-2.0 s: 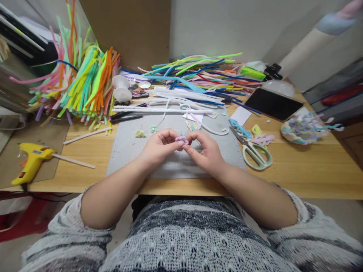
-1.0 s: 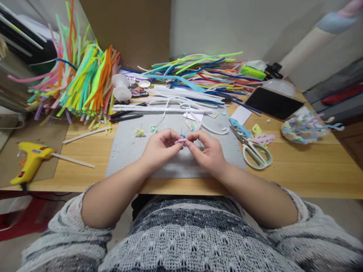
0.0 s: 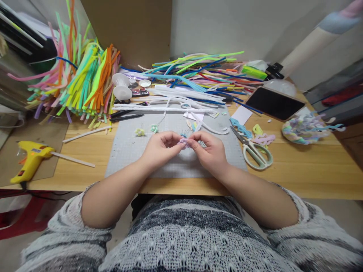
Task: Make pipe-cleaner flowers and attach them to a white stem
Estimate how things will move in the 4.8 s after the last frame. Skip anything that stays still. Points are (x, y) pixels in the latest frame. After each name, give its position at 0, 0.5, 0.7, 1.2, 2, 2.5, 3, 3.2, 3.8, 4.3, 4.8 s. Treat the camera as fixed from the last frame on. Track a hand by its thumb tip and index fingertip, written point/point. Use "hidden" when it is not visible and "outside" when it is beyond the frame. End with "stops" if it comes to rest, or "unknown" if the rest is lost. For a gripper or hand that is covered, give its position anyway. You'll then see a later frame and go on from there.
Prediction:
purple pipe-cleaner flower: (183, 141) (184, 142) (185, 143) (184, 139) (162, 122) hidden hidden hidden hidden hidden hidden
left hand: (188, 145)/(185, 143) (188, 144)/(183, 145) (187, 145)/(182, 146) (188, 141)/(182, 141) (163, 124)/(162, 121) (160, 134)/(165, 129) (177, 136)/(175, 136) (180, 134)/(176, 133) (186, 139)/(182, 136) (185, 141)/(182, 140) (180, 142)/(181, 137)
right hand: (188, 141)/(188, 144) (190, 141)/(187, 145) (189, 141)/(186, 145) (187, 142)/(187, 143) (192, 136)/(192, 129) (181, 140)/(182, 135) (183, 142)/(182, 136) (185, 141)/(182, 135) (185, 140)/(184, 141) (186, 143)/(184, 145) (186, 142)/(186, 145)

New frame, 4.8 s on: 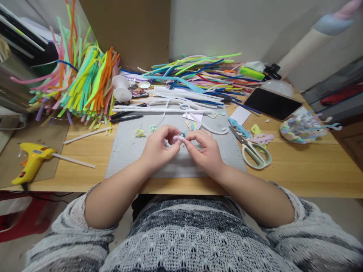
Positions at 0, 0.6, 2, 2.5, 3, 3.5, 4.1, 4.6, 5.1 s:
pale pink pipe-cleaner flower: (179, 139) (180, 138) (180, 134) (181, 139) (180, 140) (170, 131) (166, 137) hidden hidden
left hand: (179, 142)/(180, 137) (184, 140)/(181, 139) (186, 139)/(181, 136) (184, 142)/(183, 141) (184, 142)/(182, 143) (171, 130)/(169, 130) (180, 136)/(180, 129) (184, 141)/(183, 136) (187, 141)/(183, 136)
right hand: (185, 142)/(185, 145) (183, 144)/(183, 145) (185, 140)/(184, 141) (186, 140)/(184, 142) (185, 142)/(184, 145) (184, 140)/(185, 134) (187, 135)/(188, 136) (186, 140)/(185, 140) (188, 139)/(186, 140)

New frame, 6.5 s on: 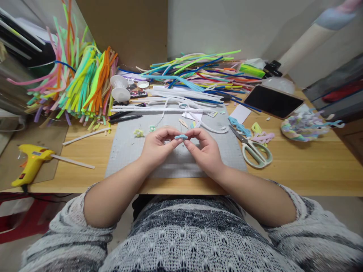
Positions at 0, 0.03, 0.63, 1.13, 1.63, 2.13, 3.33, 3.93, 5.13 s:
left hand: (184, 141)/(182, 137) (184, 141)/(181, 137) (186, 142)/(181, 140) (186, 143)/(178, 144) (184, 140)/(181, 137) stops
right hand: (185, 141)/(185, 138) (186, 141)/(185, 138) (187, 139)/(186, 140) (186, 143)/(185, 144) (185, 140)/(185, 141) (186, 138)/(184, 140) (185, 140)/(184, 140) (184, 143)/(184, 143) (194, 136)/(189, 131)

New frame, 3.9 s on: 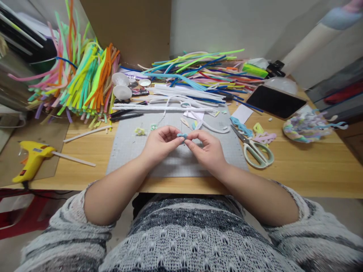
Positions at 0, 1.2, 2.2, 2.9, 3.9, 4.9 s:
blue pipe-cleaner flower: (183, 136) (181, 141) (181, 152) (182, 153) (174, 133) (177, 139)
left hand: (187, 139)/(181, 137) (185, 143)/(182, 138) (185, 153)/(182, 150) (184, 153)/(181, 150) (171, 130)/(171, 130) (147, 124)/(148, 128)
right hand: (185, 142)/(186, 142) (196, 135)/(191, 130) (188, 150)/(186, 152) (188, 151)/(186, 151) (196, 129)/(194, 123) (237, 214)/(221, 210)

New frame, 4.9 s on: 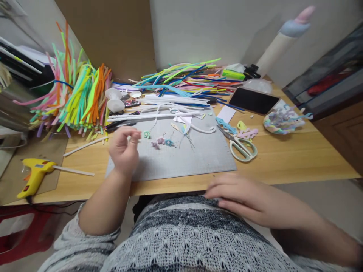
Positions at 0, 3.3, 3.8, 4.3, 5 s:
left hand: (137, 133)/(138, 136) (147, 144)/(149, 144) (152, 140)/(153, 140) (151, 143)/(153, 142) (163, 144)/(163, 143)

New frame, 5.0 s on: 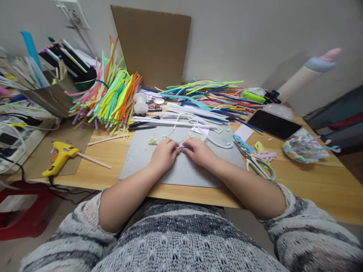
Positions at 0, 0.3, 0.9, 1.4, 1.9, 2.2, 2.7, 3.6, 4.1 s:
pale yellow pipe-cleaner flower: (153, 141) (155, 142) (161, 144) (165, 145) (162, 140) stops
long white pipe-cleaner stem: (178, 122) (178, 122) (178, 122) (178, 122) (178, 122) (174, 121) (167, 113) (166, 189) (164, 168)
left hand: (180, 149)/(180, 149) (174, 140)/(172, 134) (165, 140)/(169, 136) (172, 150)/(174, 141) (167, 138)/(167, 127) (147, 123)/(144, 115) (132, 118)/(129, 113) (202, 152)/(203, 161) (187, 136)/(187, 141)
right hand: (184, 149)/(182, 147) (185, 146)/(183, 146) (184, 147)/(182, 143) (183, 149)/(181, 141) (187, 137)/(185, 131) (207, 123)/(204, 124) (206, 118)/(205, 120) (205, 144)/(204, 149) (190, 134)/(191, 144)

